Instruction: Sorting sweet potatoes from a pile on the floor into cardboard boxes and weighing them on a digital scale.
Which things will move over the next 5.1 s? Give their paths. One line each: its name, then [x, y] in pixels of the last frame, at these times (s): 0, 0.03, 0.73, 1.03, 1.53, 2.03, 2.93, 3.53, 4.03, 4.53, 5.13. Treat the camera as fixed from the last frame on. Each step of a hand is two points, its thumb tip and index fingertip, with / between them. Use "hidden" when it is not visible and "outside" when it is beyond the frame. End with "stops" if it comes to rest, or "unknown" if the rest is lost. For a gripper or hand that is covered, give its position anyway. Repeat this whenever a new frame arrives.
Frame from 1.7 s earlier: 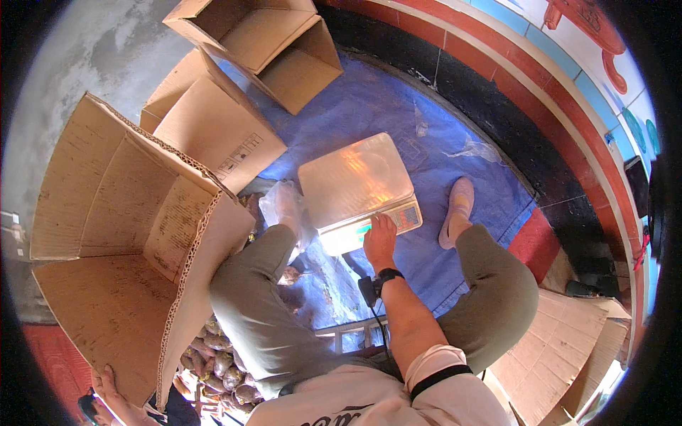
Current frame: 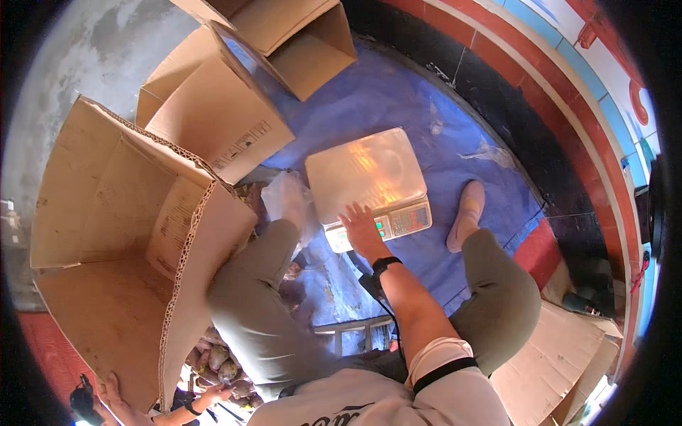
large open stained cardboard box: [141, 247] [141, 247] [139, 239] [139, 239] [138, 241] [138, 241] [138, 241] [140, 242] [141, 241] [151, 219] [144, 229]
left hand: [106, 377]/[102, 365] [106, 377]/[101, 365] [106, 370]/[100, 356] [107, 369]/[101, 355] [108, 369]/[101, 353] [105, 367]/[98, 352] [107, 367]/[100, 353] [106, 366]/[99, 354] [96, 363]/[95, 350] [104, 381]/[100, 368] unknown
right hand: [348, 227]/[342, 217] [350, 228]/[344, 217] [401, 244]/[405, 243] [390, 248]/[393, 245] [389, 247]/[393, 243] [387, 245]/[392, 240] [398, 241]/[402, 236] [401, 246]/[404, 246] [397, 242]/[399, 245] [323, 181]/[321, 182] [414, 305]/[404, 262]

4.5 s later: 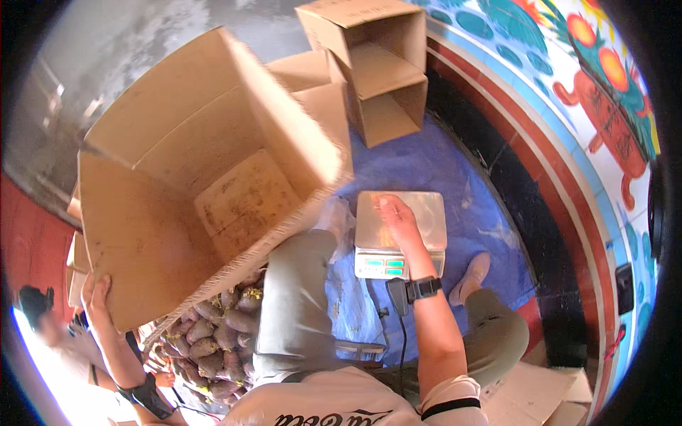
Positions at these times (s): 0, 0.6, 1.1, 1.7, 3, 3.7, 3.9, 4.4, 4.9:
large open stained cardboard box: [213, 179] [278, 164] [408, 131] [410, 154] stops
left hand: [100, 278]/[102, 266] [80, 262]/[85, 225] [269, 133]/[284, 131] [325, 147]/[323, 155] [282, 167]/[290, 173] [280, 203]/[280, 203] stops
right hand: [385, 204]/[380, 206] [452, 265]/[450, 239] [556, 188]/[541, 170] [521, 163]/[495, 155] [538, 172]/[511, 164] unknown

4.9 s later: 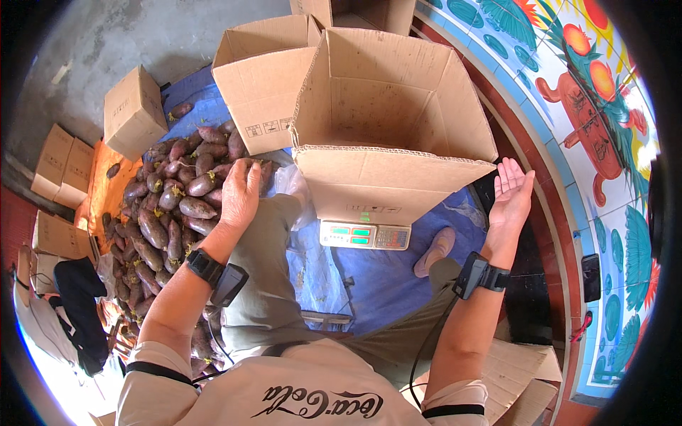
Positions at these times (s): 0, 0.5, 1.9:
left hand: [256, 164]/[253, 165] [258, 165]/[255, 166] [275, 173]/[268, 159]

